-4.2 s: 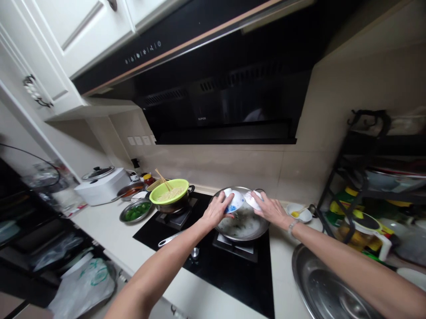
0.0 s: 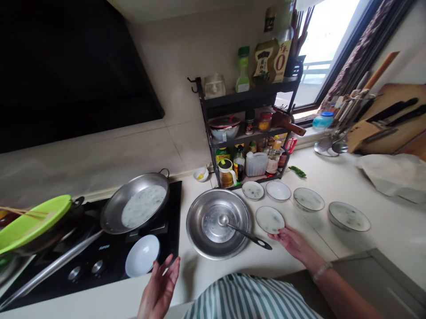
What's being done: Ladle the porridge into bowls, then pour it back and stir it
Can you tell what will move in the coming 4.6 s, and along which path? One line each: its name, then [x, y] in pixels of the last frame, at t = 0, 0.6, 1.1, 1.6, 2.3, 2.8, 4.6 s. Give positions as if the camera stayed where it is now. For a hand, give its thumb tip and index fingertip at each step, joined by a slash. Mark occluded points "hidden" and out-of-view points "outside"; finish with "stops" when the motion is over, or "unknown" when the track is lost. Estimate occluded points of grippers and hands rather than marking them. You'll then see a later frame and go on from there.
small white dark-rimmed bowl: [270, 220] [271, 205] [200, 191] [159, 187] [145, 185] [159, 186] [273, 188]
left hand: [162, 263]/[170, 256] [161, 273]/[168, 264] [136, 300]/[145, 287] outside/[130, 309] outside/[134, 310] [131, 312]/[143, 299] [247, 192]/[245, 192]
right hand: [276, 228]/[282, 226] [280, 216]/[284, 210] [205, 197]/[205, 193] [157, 183]/[158, 183] [147, 193]/[139, 180] [155, 181]/[158, 181] [287, 197]/[284, 196]

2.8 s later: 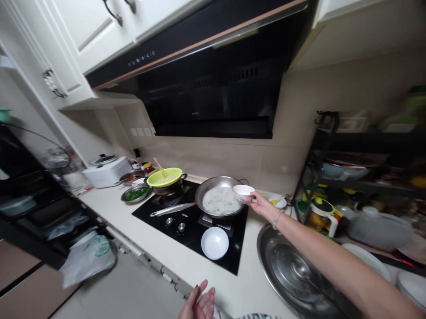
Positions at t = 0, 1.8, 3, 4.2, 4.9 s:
small white dark-rimmed bowl: [244, 192] [423, 289] stops
small white dark-rimmed bowl: [368, 261] [361, 261] [367, 253] [239, 204] [209, 192]
small white dark-rimmed bowl: outside outside outside [293, 227] [243, 195]
left hand: [203, 283]/[206, 281] [353, 259]/[345, 257] [357, 249]/[351, 247] [230, 200]/[233, 203] [208, 185]/[204, 188]
right hand: [247, 187]/[246, 187] outside outside [304, 239]/[308, 236] [249, 188]/[247, 188]

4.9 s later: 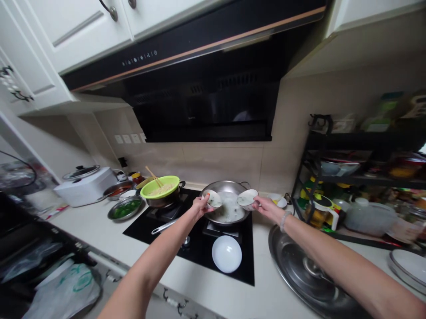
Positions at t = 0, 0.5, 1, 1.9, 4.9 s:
small white dark-rimmed bowl: [212, 199] [212, 188] [216, 187] [223, 198] [359, 248]
small white dark-rimmed bowl: [248, 198] [242, 186] [234, 184] [257, 192] outside
left hand: [211, 192]/[206, 195] [217, 195]/[212, 184] [217, 203]/[222, 187] [216, 194]/[216, 196] [378, 268]/[403, 283]
right hand: [254, 191]/[251, 192] [242, 191]/[244, 180] [240, 194]/[233, 180] [264, 187]/[261, 188] outside

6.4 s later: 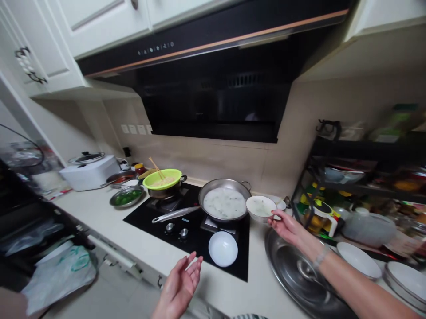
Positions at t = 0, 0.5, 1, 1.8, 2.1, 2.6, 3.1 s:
small white dark-rimmed bowl: [261, 208] [241, 193] [232, 186] [231, 188] [230, 190] [235, 189] [245, 199]
left hand: [190, 259]/[194, 254] [178, 252]/[182, 248] [192, 231]/[197, 230] [194, 239]/[198, 238] [194, 239]/[198, 239] [193, 242]/[197, 242] [192, 247]/[196, 247]
right hand: [268, 213]/[269, 208] [243, 190]/[246, 187] [236, 193]/[230, 180] [240, 197]/[228, 187] [240, 198]/[228, 189] [238, 196]/[237, 182] [251, 193]/[250, 194]

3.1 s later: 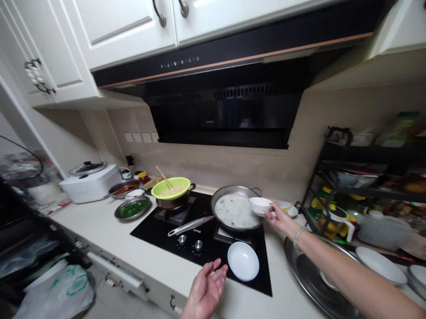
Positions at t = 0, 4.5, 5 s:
left hand: [214, 260]/[218, 260] [226, 271]/[230, 272] [222, 259]/[224, 259]

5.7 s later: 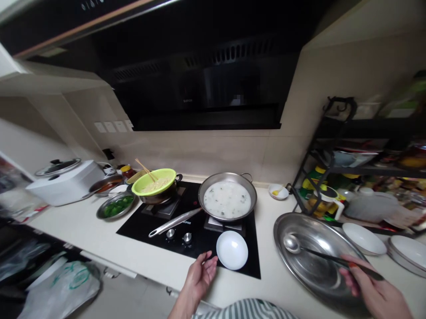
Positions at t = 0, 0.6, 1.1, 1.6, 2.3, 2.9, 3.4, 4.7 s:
steel ladle with black handle: [326, 257] [292, 246] [284, 240] [293, 217] [235, 203] [255, 200] [257, 200] [257, 203]
left hand: [207, 253]/[210, 253] [210, 260]/[212, 260] [212, 261]/[214, 260] [212, 257]/[214, 257] [205, 257]/[208, 258] [205, 257]/[207, 257] [206, 254]/[208, 253] [204, 249]/[208, 248]
right hand: [344, 262]/[340, 258] [304, 253]/[299, 246] [295, 245]/[291, 240] [310, 219]/[305, 217] [241, 208]/[232, 207] [264, 195]/[262, 196] [267, 201]/[264, 200] [269, 199]/[268, 200]

